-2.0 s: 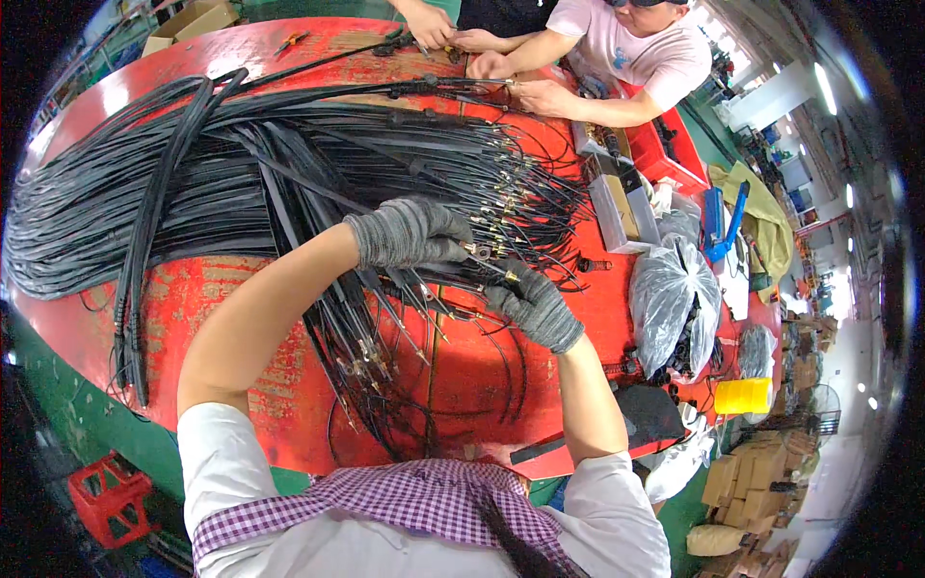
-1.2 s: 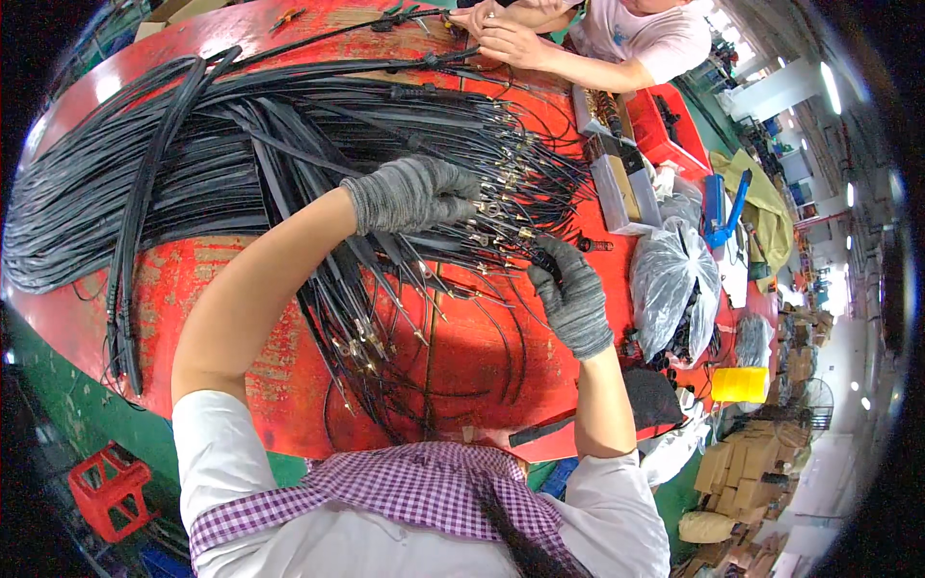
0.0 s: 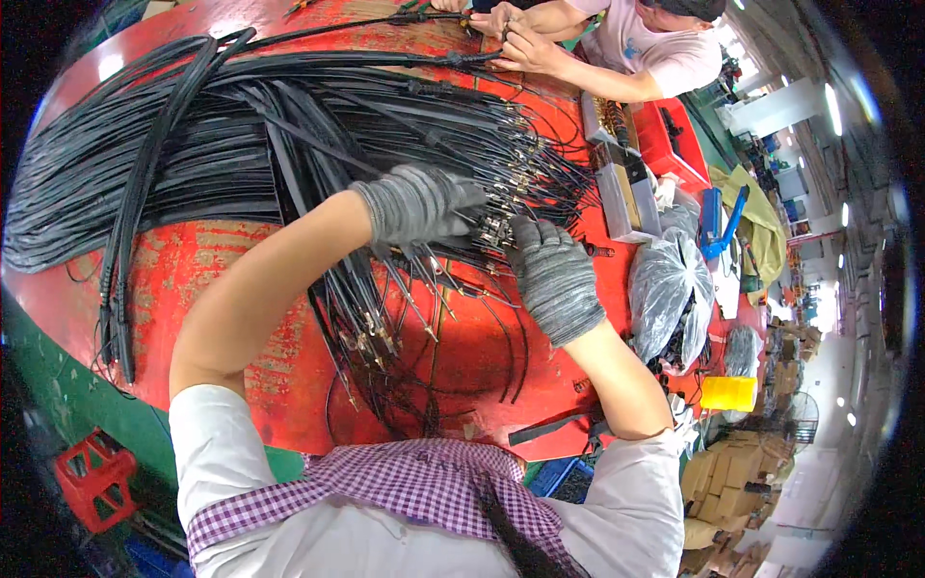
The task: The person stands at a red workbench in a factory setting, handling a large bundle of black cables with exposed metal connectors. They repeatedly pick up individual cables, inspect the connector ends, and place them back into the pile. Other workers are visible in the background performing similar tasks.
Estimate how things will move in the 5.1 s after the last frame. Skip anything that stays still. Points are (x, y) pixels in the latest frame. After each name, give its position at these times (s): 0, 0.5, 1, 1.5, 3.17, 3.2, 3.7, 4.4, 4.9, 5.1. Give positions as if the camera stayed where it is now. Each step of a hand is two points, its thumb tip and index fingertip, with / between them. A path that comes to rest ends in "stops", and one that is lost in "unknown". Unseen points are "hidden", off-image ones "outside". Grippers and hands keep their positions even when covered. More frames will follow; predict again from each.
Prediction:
black sleeved cable with metal terminals: (354, 162) (314, 148) (319, 158) (324, 162) (318, 165) (317, 164) (319, 165) (302, 156) (296, 150) (293, 151)
black spiral strain relief: (493, 222) (446, 205) (448, 203) (441, 195) (419, 220) (418, 220) (420, 216) (401, 213) (393, 208) (387, 210)
left hand: (452, 223)/(470, 201) (409, 206)/(425, 184) (414, 205)/(417, 187) (420, 206)/(413, 197) (398, 214)/(403, 200) (394, 217)/(399, 202) (399, 199)/(399, 194) (382, 199)/(384, 194) (365, 202)/(374, 190) (362, 204)/(377, 192)
right hand: (515, 250)/(525, 221) (470, 229)/(477, 198) (469, 225)/(477, 194) (470, 230)/(467, 197) (430, 240)/(432, 222) (428, 240)/(430, 223) (430, 229)/(434, 212) (415, 220)/(410, 230) (410, 208)/(405, 228) (396, 212)/(397, 236)

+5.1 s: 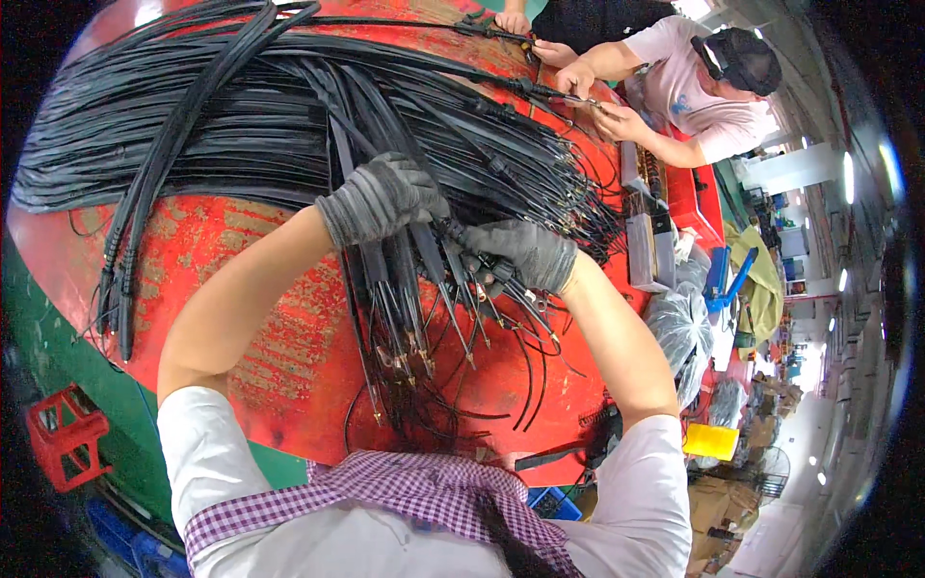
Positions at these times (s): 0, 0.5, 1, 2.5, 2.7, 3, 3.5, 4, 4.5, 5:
black sleeved cable with metal terminals: (364, 147) (362, 138) (366, 134) (352, 127) (346, 120) (345, 114) (369, 136) (376, 141) (387, 150) (401, 146)
black spiral strain relief: (457, 233) (447, 221) (457, 208) (455, 212) (450, 204) (437, 198) (440, 202) (456, 208) (403, 164) (418, 169)
left hand: (426, 219)/(442, 210) (414, 210)/(428, 191) (426, 198)/(433, 183) (411, 181)/(435, 159) (401, 174)/(422, 153) (388, 171)/(403, 155) (354, 126)/(367, 113) (431, 207)/(443, 184) (467, 228)/(475, 211) (519, 265)/(518, 249)
right hand: (468, 238)/(461, 260) (458, 201)/(440, 228) (467, 237)/(475, 215) (466, 233)/(473, 216) (462, 239)/(480, 220) (449, 212)/(446, 234) (465, 244)/(478, 240) (474, 237)/(476, 230) (550, 294)/(554, 273) (562, 296)/(570, 281)

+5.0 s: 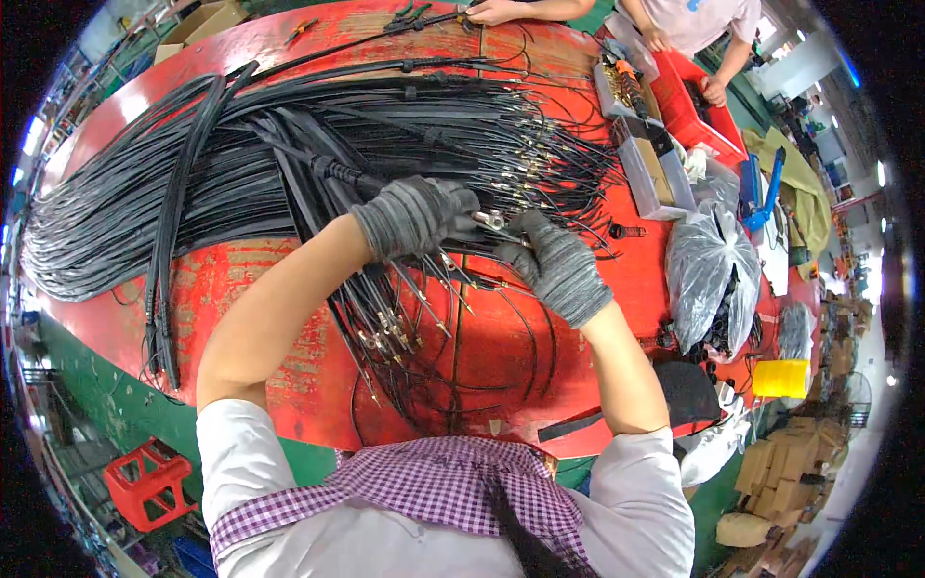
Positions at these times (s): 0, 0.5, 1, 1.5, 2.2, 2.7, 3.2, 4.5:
left hand: (464, 224)/(464, 210) (466, 219)/(471, 213) (465, 219)/(473, 207) (477, 190)/(484, 177) (473, 187)/(476, 178) (476, 182)/(477, 173) stops
right hand: (513, 243)/(522, 225) (579, 259)/(582, 244) (516, 255)/(526, 241) (575, 239)/(536, 228) (607, 238)/(539, 262) (612, 240)/(543, 263) (614, 235)/(547, 222) (599, 232)/(533, 227)

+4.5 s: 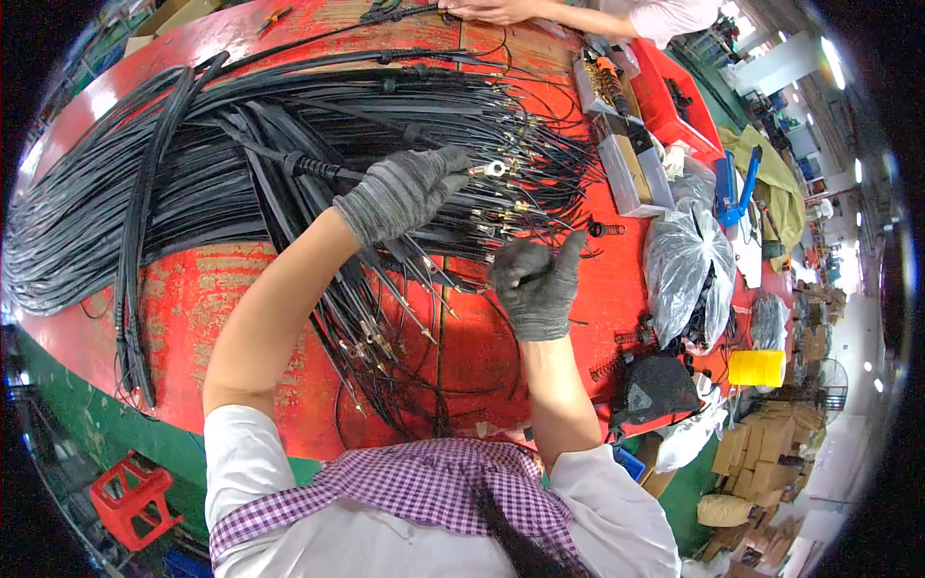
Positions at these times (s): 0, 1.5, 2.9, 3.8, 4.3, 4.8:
left hand: (456, 180)/(459, 171) (458, 178)/(462, 167) (459, 194)/(460, 180) (459, 200)/(474, 184) (461, 204)/(482, 189) (464, 204)/(482, 188)
right hand: (585, 235)/(520, 231) (595, 219)/(516, 207) (560, 206)/(534, 186) (557, 214)/(524, 200) (565, 216)/(525, 200) (560, 211)/(515, 206)

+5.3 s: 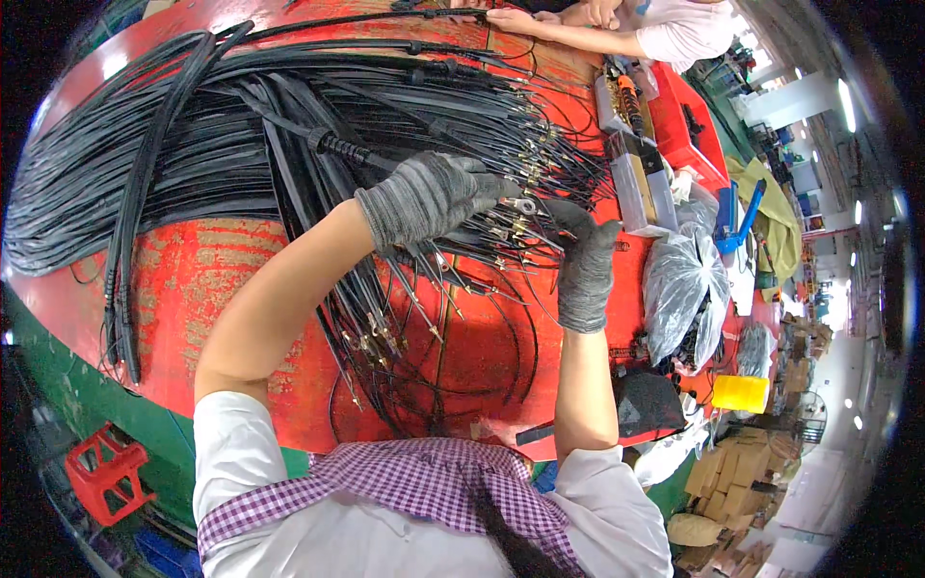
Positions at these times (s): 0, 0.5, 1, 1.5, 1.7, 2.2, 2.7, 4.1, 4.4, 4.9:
black sleeved cable with metal terminals: (303, 131) (302, 130) (300, 127) (296, 130) (293, 132) (283, 137) (290, 129) (353, 32) (370, 51) hidden
black spiral strain relief: (340, 146) (338, 145) (335, 144) (334, 145) (329, 145) (314, 150) (326, 144) hidden hidden hidden
left hand: (487, 201)/(514, 189) (487, 183)/(504, 169) (490, 159)/(501, 139) (470, 180)/(506, 151) (470, 173)/(507, 148) (458, 181)/(492, 163) (474, 183)/(500, 136) outside (436, 50)/(428, 47) (296, 246)/(296, 228)
right hand: (603, 221)/(556, 208) (520, 213)/(504, 194) (502, 191)/(483, 215) (502, 175)/(479, 187) (501, 182)/(473, 191) (494, 189)/(461, 204) (500, 171)/(505, 171) (686, 167)/(713, 150) (591, 267)/(611, 243) (516, 301)/(513, 294)

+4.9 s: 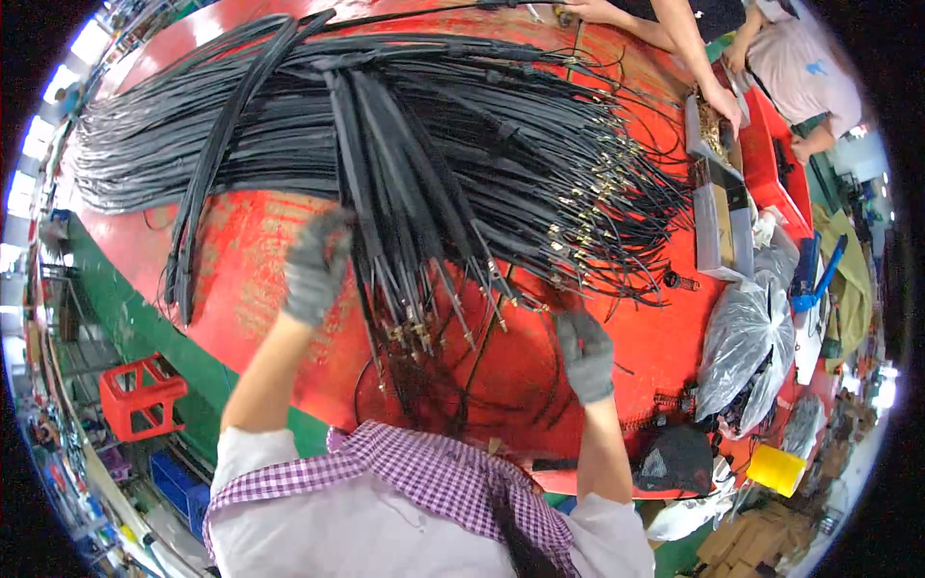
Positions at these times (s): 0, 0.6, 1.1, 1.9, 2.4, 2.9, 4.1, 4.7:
black sleeved cable with metal terminals: hidden hidden hidden (369, 118) (399, 148) (427, 176) (420, 152) (421, 136)
black spiral strain relief: (681, 280) (681, 280) (681, 280) (681, 280) (681, 280) (681, 280) hidden (709, 323)
left hand: (350, 229)/(353, 212) (419, 273)/(431, 259) (374, 306)/(378, 286) (381, 142)/(388, 144) (465, 193)/(478, 190) (447, 221)/(466, 213) (474, 226)/(476, 205) (496, 217)/(507, 198)
right hand: (565, 323)/(564, 315) (436, 218)/(452, 208) (402, 285)/(416, 262) (498, 254)/(465, 232) (517, 321)/(497, 303) (579, 390)/(574, 377) (691, 274)/(693, 264) (724, 308)/(711, 293)

